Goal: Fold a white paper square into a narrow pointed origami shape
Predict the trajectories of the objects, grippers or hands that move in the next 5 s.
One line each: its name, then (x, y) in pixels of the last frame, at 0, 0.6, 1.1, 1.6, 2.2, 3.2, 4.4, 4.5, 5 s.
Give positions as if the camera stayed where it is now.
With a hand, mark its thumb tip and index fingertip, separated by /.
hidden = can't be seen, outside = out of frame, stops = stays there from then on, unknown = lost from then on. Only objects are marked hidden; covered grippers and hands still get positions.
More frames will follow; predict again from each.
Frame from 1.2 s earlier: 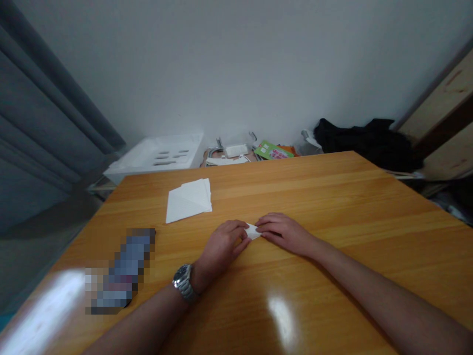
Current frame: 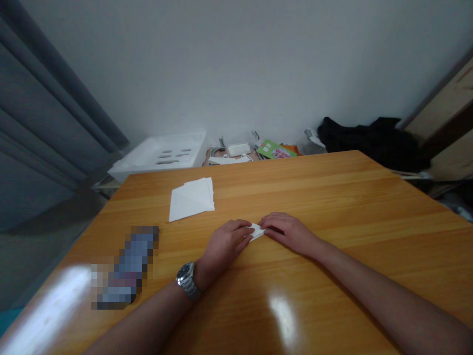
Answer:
left hand: (251, 237)/(256, 231) (256, 245)/(261, 236) (258, 251)/(264, 238) (257, 251)/(264, 239) (260, 259)/(265, 240) (261, 259)/(265, 238) stops
right hand: (265, 233)/(261, 231) (267, 227)/(263, 227) (269, 227)/(261, 226) (272, 226)/(263, 225) (273, 228)/(262, 225) (274, 233)/(263, 227) (270, 225)/(259, 216) (269, 224)/(259, 215) (269, 228)/(258, 221)

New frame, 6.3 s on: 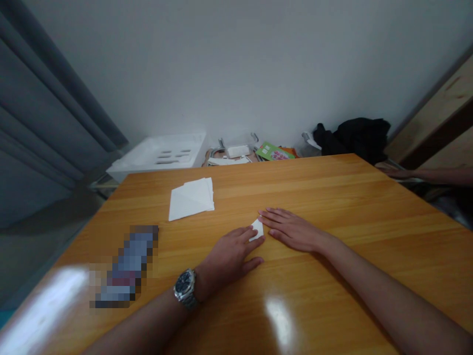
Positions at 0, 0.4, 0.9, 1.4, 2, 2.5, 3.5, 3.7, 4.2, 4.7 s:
small folded white origami paper: (256, 229) (256, 227) (250, 222) (249, 221) (250, 222) (251, 222) (250, 221) (251, 221) (258, 229) (258, 230)
left hand: (262, 261)/(265, 239) (262, 261)/(263, 240) (257, 251)/(257, 229) (257, 253)/(255, 229) (256, 254)/(256, 231) (255, 252)/(255, 231) (253, 243)/(253, 224) (253, 244)/(255, 223) (257, 250)/(261, 232) (256, 248)/(261, 231)
right hand: (271, 234)/(258, 220) (269, 227)/(259, 213) (267, 234)/(257, 215) (265, 242)/(254, 223) (269, 226)/(258, 213) (268, 226)/(260, 213) (266, 245)/(254, 233) (266, 244)/(255, 233) (266, 226)/(260, 220) (263, 229)/(260, 221)

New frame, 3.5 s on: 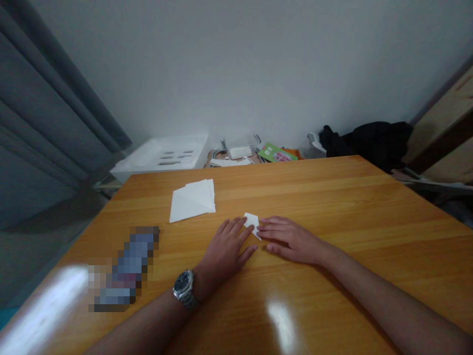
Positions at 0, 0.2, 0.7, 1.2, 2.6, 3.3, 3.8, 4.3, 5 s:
small folded white origami paper: (252, 224) (253, 224) (259, 232) (260, 233) (257, 239) (257, 242) stops
left hand: (255, 247)/(255, 227) (254, 247)/(257, 226) (259, 255)/(263, 235) (258, 252)/(263, 234) (257, 237)/(255, 231) (260, 238)/(256, 237) (257, 235)/(256, 237) (258, 235)/(255, 232) (255, 236)/(259, 231)
right hand: (268, 249)/(256, 237) (268, 249)/(256, 237) (269, 230)/(262, 223) (265, 232)/(262, 224) (261, 236)/(260, 232) (261, 235)/(263, 237) (262, 234)/(264, 237) (262, 235)/(264, 238) (264, 232)/(265, 233)

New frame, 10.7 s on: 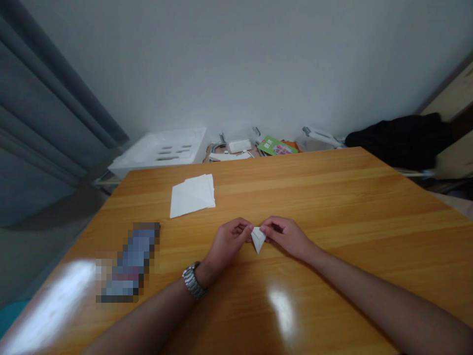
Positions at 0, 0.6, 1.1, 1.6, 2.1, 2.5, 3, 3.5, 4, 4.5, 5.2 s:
small folded white origami paper: (258, 238) (258, 240) (258, 243) (257, 237) (261, 232) (260, 232) (260, 230) (259, 228) stops
left hand: (255, 227)/(253, 232) (257, 231)/(255, 233) (257, 232)/(256, 234) (249, 226)/(256, 220) (256, 239)/(264, 227) (259, 246)/(263, 226) (265, 255)/(263, 225) (265, 255)/(262, 226) (262, 251)/(262, 226) (258, 245)/(259, 229) (258, 242)/(260, 220)
right hand: (261, 227)/(262, 234) (260, 230)/(262, 235) (259, 230)/(262, 237) (264, 226)/(263, 236) (265, 222)/(264, 227) (264, 227)/(258, 224) (266, 229)/(259, 222) (272, 226)/(267, 225) (271, 227)/(267, 227) (270, 226)/(266, 225) (267, 234)/(260, 232)

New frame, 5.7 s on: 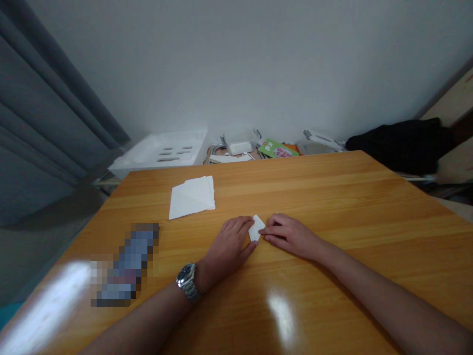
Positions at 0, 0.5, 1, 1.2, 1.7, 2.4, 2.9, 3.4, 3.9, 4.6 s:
left hand: (256, 243)/(257, 223) (256, 243)/(257, 222) (251, 231)/(251, 229) (247, 233)/(252, 226) (247, 235)/(253, 221) (248, 236)/(253, 222) (251, 237)/(259, 230) (254, 244)/(257, 238) (257, 246)/(257, 241) (254, 244)/(254, 245)
right hand: (266, 238)/(260, 236) (264, 235)/(257, 225) (263, 236)/(257, 226) (263, 236)/(256, 226) (264, 233)/(258, 226) (268, 231)/(265, 231) (265, 235)/(259, 239) stops

